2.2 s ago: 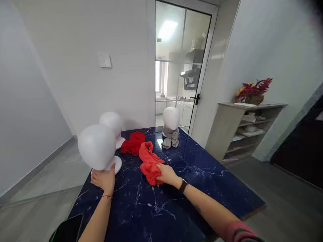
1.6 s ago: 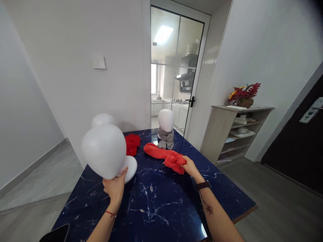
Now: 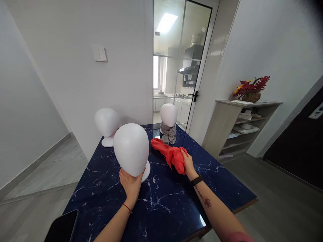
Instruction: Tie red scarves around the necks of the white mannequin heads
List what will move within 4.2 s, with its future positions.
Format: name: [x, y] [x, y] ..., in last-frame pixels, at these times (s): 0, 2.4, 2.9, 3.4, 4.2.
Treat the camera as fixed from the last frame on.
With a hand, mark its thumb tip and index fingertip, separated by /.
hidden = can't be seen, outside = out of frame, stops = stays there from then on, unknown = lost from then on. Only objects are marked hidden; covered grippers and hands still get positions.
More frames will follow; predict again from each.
coral red scarf: [170, 155] [171, 198] [155, 183] [151, 188] [150, 190]
right hand: [181, 150]/[179, 150] [237, 151]/[234, 150] unknown

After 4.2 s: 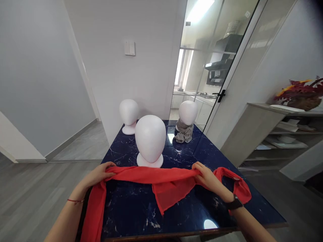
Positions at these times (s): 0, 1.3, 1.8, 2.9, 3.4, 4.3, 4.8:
coral red scarf: [161, 179] [164, 181] [160, 184] [155, 200] [172, 191] [168, 176] [156, 156]
right hand: [197, 174]/[193, 174] [200, 174]/[196, 172] [181, 179]/[178, 170] [167, 205]/[158, 193] [194, 179]/[187, 174] [198, 165]/[198, 166] [188, 156]/[184, 152]

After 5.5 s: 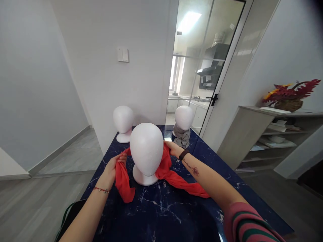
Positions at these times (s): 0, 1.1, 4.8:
coral red scarf: [163, 168] [161, 189] [135, 192]
left hand: [124, 155]/[123, 153] [139, 175]/[140, 173] [132, 178]/[141, 177]
right hand: [159, 145]/[159, 145] [158, 170]/[156, 167] outside/[151, 241]

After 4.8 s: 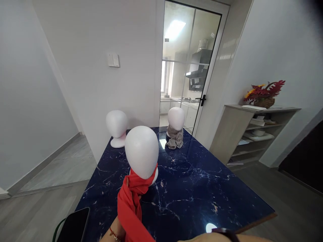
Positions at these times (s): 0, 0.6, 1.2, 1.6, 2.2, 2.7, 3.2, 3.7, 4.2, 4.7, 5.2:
coral red scarf: [133, 195] [131, 171] [139, 184] [142, 188] [140, 187] [141, 194] [142, 194] [143, 192] [142, 192] [143, 192] [145, 190]
left hand: [129, 181]/[138, 179] [134, 180]/[135, 178] [138, 177]/[139, 176] [138, 178]/[140, 177] [133, 199]/[137, 194] [137, 198]/[143, 195] [140, 201]/[142, 201] [139, 211]/[143, 203] [125, 205]/[125, 200] [124, 208]/[130, 195] [139, 199]/[144, 181]
right hand: outside/[151, 240] [134, 122]/[130, 121] [167, 158]/[170, 158] [163, 197]/[164, 198] [148, 187]/[153, 195] [140, 199]/[139, 193] [141, 194]/[139, 195] [141, 207]/[139, 196] [145, 201]/[143, 193] [146, 189]/[146, 188] [145, 192]/[144, 186]

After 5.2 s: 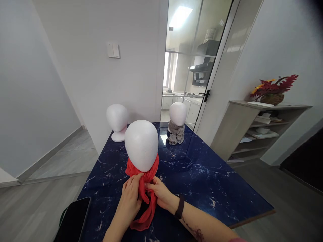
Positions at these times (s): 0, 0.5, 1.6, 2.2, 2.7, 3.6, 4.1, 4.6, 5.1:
left hand: [138, 192]/[143, 175] [132, 191]/[143, 174] [137, 185]/[140, 172] [138, 182]/[130, 179] [143, 183]/[138, 182] [120, 188]/[121, 188] [137, 192]/[133, 192] [142, 187]/[140, 187] [138, 184]/[139, 188]
right hand: [144, 185]/[143, 179] [141, 184]/[141, 180] [143, 180]/[143, 179] [146, 177]/[144, 181] [145, 174]/[141, 185] [150, 178]/[151, 171] [150, 176]/[150, 175] [141, 188]/[143, 176] [142, 198]/[145, 196]

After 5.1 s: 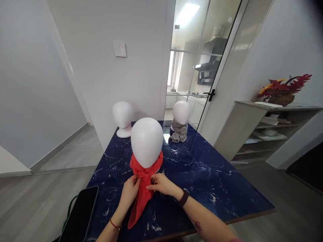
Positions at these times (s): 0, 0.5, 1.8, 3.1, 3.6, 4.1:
white mannequin head: [147, 145] [147, 145] [151, 139] [198, 128] [200, 129] [201, 130]
coral red scarf: [145, 179] [145, 178] [156, 170] [200, 151] stops
left hand: [142, 176]/[143, 180] [135, 177]/[136, 177] [141, 159]/[142, 153] [143, 161]/[143, 155] [143, 162]/[143, 155] [146, 165]/[147, 160]
right hand: [146, 188]/[149, 187] [164, 160]/[162, 156] [163, 160]/[166, 155] [202, 147]/[203, 145] [206, 146]/[206, 148] [216, 147]/[217, 145]

